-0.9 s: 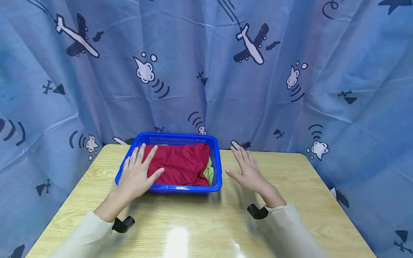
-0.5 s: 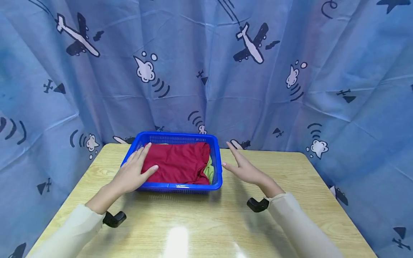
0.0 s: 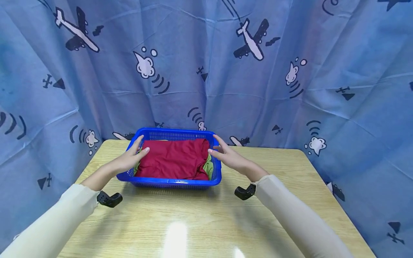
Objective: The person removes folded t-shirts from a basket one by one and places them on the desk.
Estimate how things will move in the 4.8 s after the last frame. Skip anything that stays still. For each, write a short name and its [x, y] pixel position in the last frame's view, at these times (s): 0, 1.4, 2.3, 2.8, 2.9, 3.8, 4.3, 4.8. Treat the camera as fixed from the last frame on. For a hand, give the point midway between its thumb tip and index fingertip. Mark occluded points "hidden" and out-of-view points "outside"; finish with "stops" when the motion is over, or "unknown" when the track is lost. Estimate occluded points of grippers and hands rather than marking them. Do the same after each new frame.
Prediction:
left hand: [154, 141] [156, 149] [162, 146] [168, 155] [168, 156] [163, 149] [163, 146] [164, 156]
right hand: [218, 142] [209, 141] [198, 145] [195, 150] [195, 151] [199, 145] [202, 140] [201, 147]

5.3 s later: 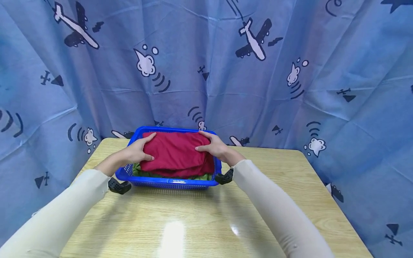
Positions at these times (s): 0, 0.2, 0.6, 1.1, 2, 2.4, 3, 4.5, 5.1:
folded red t-shirt: [176, 153] [178, 149] [184, 144] [198, 138] [222, 140] [233, 142] [246, 147] [256, 160] [256, 165]
left hand: [163, 145] [164, 141] [168, 136] [179, 128] [204, 131] [214, 134] [229, 137] [244, 151] [244, 156]
right hand: [204, 139] [206, 134] [213, 128] [228, 121] [251, 125] [261, 127] [271, 132] [277, 148] [275, 153]

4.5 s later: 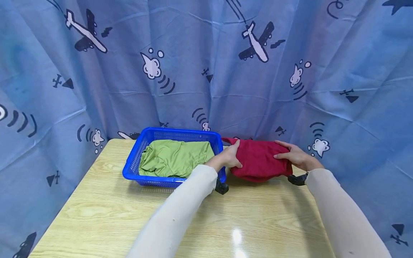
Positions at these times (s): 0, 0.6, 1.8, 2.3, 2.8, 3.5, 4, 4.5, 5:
left hand: [248, 152] [248, 156] [253, 150] [229, 150] [205, 152] [173, 150] [163, 147] stops
right hand: [280, 148] [278, 154] [278, 152] [270, 151] [253, 149] [227, 144] [213, 145] [206, 145] [212, 141]

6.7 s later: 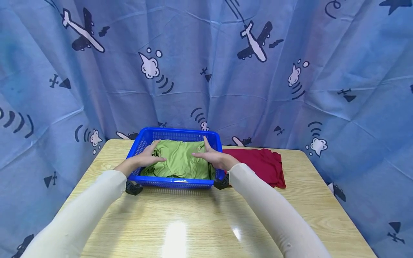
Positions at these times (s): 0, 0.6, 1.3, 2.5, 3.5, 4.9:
left hand: [170, 149] [168, 140] [168, 159] [179, 152] [174, 159] [166, 147]

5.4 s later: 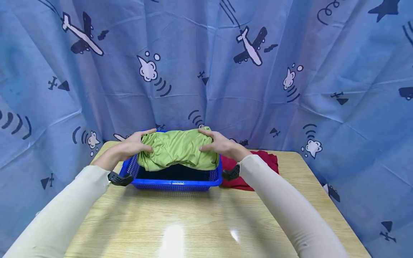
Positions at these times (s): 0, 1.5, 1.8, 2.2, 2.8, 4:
folded light green t-shirt: [179, 149] [221, 144] [230, 145] [243, 149] [259, 157] [288, 175]
left hand: [162, 140] [199, 135] [207, 134] [218, 137] [234, 144] [263, 163]
right hand: [206, 139] [248, 132] [258, 133] [270, 137] [284, 142] [310, 162]

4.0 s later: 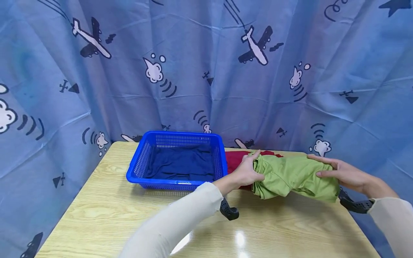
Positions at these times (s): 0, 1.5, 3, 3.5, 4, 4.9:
folded light green t-shirt: [294, 176] [319, 189] [311, 193] stops
left hand: [269, 163] [297, 180] [305, 189] [293, 180] [283, 170] [247, 161]
right hand: [318, 163] [339, 175] [331, 187] unknown

